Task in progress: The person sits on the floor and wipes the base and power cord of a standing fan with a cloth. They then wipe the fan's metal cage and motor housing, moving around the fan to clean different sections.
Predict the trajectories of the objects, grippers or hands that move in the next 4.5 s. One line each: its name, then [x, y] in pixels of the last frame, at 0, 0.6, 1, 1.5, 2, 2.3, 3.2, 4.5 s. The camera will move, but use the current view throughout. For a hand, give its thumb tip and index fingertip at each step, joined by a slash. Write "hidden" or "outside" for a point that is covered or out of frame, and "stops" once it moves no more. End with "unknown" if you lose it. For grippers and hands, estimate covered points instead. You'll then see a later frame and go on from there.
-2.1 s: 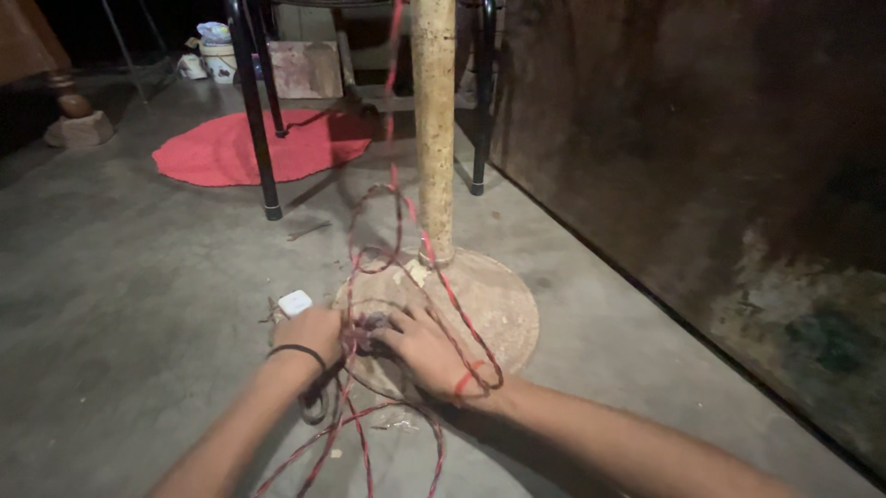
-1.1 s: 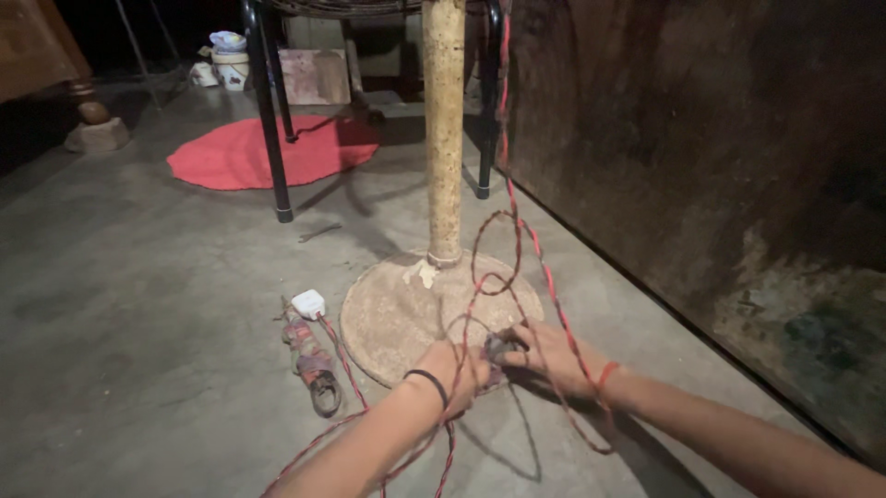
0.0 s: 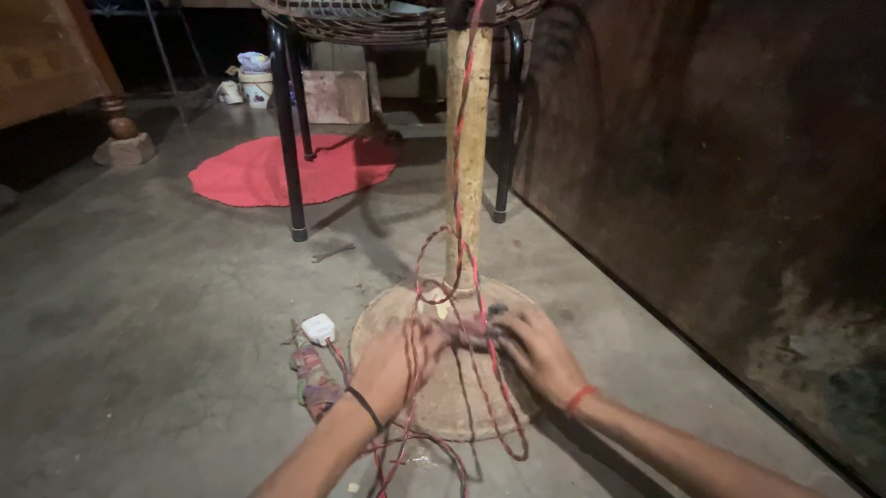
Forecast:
purple and grey cloth: [471, 333] [457, 302] [453, 261] [507, 326] [496, 271] [498, 296] [537, 314] [528, 407]
red and black twisted power cord: [464, 256] [483, 261] [499, 259] [509, 260] [558, 282] [555, 292] [512, 284] [530, 274]
left hand: [431, 358]/[439, 340] [427, 319]/[419, 304] [438, 291]/[437, 256] [504, 375]/[502, 345] [526, 344]/[520, 324] [531, 344]/[525, 319] [538, 371]/[541, 341] [503, 409]/[493, 400]
right hand: [503, 344]/[499, 323] [493, 302]/[489, 270] [473, 283]/[458, 249] [533, 336]/[526, 314] [510, 279]/[504, 255] [504, 305]/[488, 290] [536, 308]/[524, 289] [543, 404]/[541, 379]

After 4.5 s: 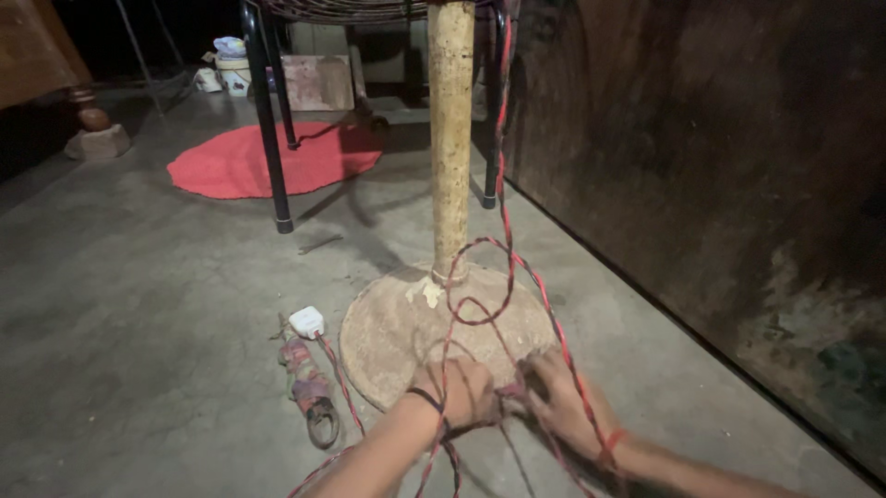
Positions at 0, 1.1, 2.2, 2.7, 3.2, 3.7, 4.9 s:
purple and grey cloth: [511, 397] [409, 413] [352, 361] [340, 321] [351, 359] [338, 324] [354, 305]
red and black twisted power cord: [511, 263] [460, 262] [435, 236] [435, 238] [473, 249] [480, 241] [523, 246]
left hand: [485, 400]/[476, 392] [392, 385]/[393, 381] [335, 354]/[336, 356] [327, 316]/[329, 321] [335, 343]/[340, 343] [320, 311]/[324, 309] [355, 316]/[350, 318]
right hand: [526, 393]/[524, 369] [420, 425]/[413, 401] [369, 383]/[352, 364] [349, 325]/[350, 323] [355, 366]/[347, 347] [341, 318]/[333, 297] [357, 312]/[344, 294]

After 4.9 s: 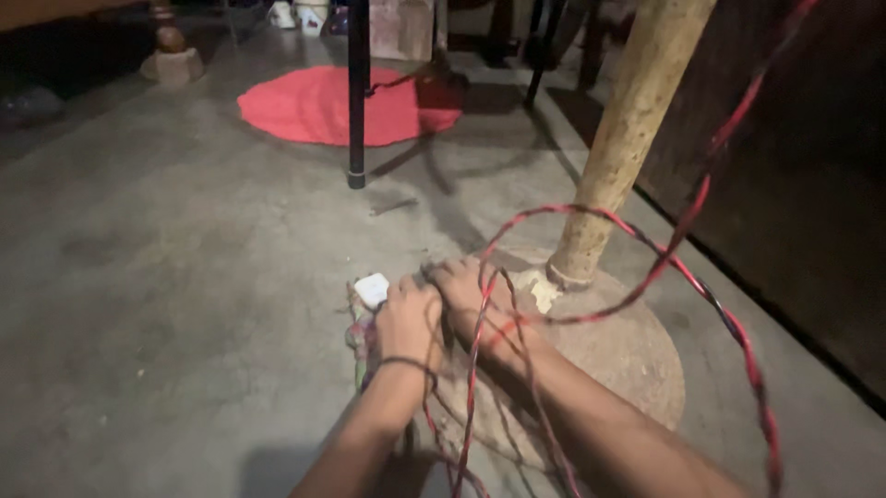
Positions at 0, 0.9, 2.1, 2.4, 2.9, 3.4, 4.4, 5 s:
purple and grey cloth: [435, 288] [450, 255] [431, 271] [470, 268] [412, 325] [451, 341] [517, 400] [648, 427]
red and black twisted power cord: [667, 255] [698, 325] [722, 337] [659, 312] [664, 311] [693, 314] [608, 234] [649, 269]
left hand: [435, 300]/[427, 301] [442, 273]/[444, 269] [438, 289]/[430, 284] [458, 276]/[452, 277] [407, 325]/[406, 320] [437, 330]/[436, 325] [499, 377]/[497, 355] [608, 425]/[616, 408]
right hand: [439, 297]/[426, 273] [463, 256]/[463, 251] [448, 267]/[442, 259] [487, 264]/[492, 258] [437, 293]/[439, 283] [462, 359]/[454, 336] [546, 435]/[528, 398] [655, 440]/[641, 409]

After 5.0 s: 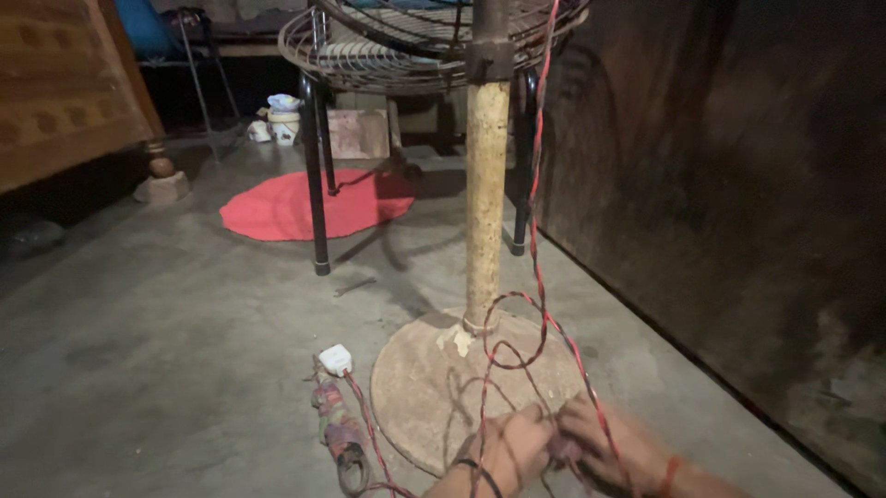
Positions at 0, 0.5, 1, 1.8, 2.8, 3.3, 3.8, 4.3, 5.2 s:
purple and grey cloth: [562, 440] [492, 338] [500, 331] [479, 361] [486, 268] [484, 327] [478, 323] [484, 337] [478, 378]
red and black twisted power cord: [543, 313] [494, 300] [530, 306] [498, 306] [516, 256] [506, 289] [530, 301] [503, 298] [515, 298]
left hand: [533, 444]/[539, 430] [469, 330]/[467, 326] [475, 329]/[468, 324] [478, 350]/[477, 351] [451, 277]/[450, 268] [462, 318]/[458, 311] [453, 332]/[451, 320] [458, 323]/[459, 321] [452, 343]/[451, 343]
right hand: [567, 450]/[553, 425] [513, 345]/[506, 329] [509, 341]/[505, 331] [499, 368]/[488, 347] [520, 287]/[523, 251] [506, 319]/[493, 313] [499, 328]/[493, 311] [497, 354]/[493, 334] [502, 385]/[482, 355]

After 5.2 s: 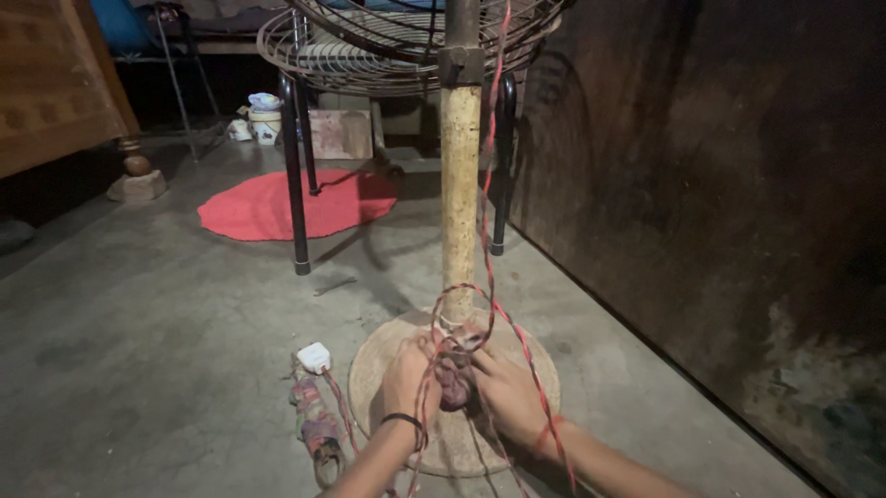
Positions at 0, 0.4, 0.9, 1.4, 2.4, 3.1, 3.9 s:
purple and grey cloth: [455, 379] [456, 317] [457, 316] [456, 339] [448, 272] [450, 348] [476, 376]
red and black twisted power cord: [491, 300] [489, 299] [493, 301] [487, 303] [505, 273] [475, 295] [487, 296]
left hand: [430, 345]/[429, 345] [428, 319]/[430, 300] [440, 321]/[445, 304] [445, 355]/[436, 335] [409, 288]/[410, 259] [425, 355]/[426, 359] [455, 373]/[465, 355]
right hand: [479, 385]/[459, 356] [470, 342]/[476, 296] [463, 338]/[464, 329] [465, 369]/[458, 337] [489, 289]/[479, 261] [478, 363]/[463, 340] [493, 381]/[491, 339]

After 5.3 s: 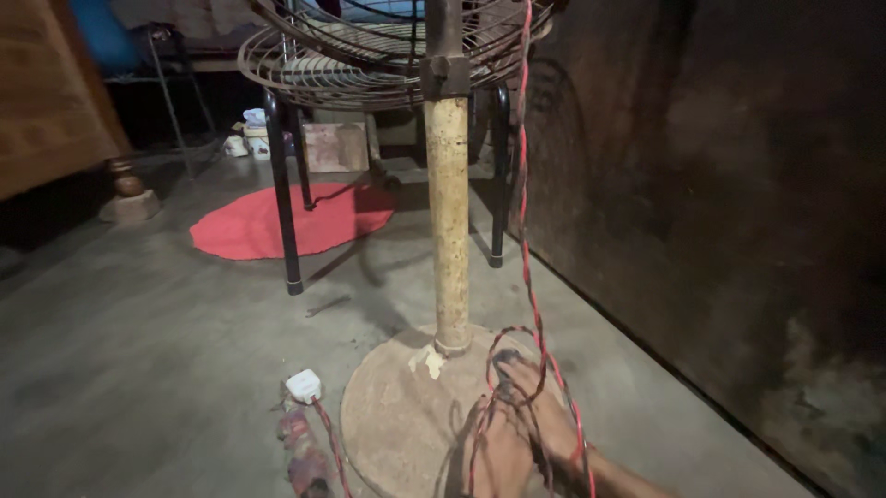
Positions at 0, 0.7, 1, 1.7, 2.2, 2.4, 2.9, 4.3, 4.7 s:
purple and grey cloth: [507, 387] [494, 347] [502, 353] [540, 389] [546, 445] [545, 426] [516, 478] [495, 469] [398, 473]
red and black twisted power cord: [540, 339] [585, 378] [571, 373] [499, 340] [439, 335] [433, 347] [480, 330] [551, 322] [452, 339]
left hand: [521, 428]/[523, 417] [536, 422]/[532, 404] [545, 422]/[537, 402] [544, 447]/[545, 425] [515, 476]/[530, 437] [513, 455]/[524, 424] [498, 495]/[510, 467] [485, 467]/[477, 464] [388, 483]/[386, 470]
right hand: [509, 392]/[504, 364] [495, 338]/[490, 335] [502, 348]/[502, 349] [535, 383]/[536, 368] [546, 427]/[549, 407] [555, 407]/[557, 387] [519, 477]/[529, 458] [510, 497]/[501, 451] outside/[413, 478]

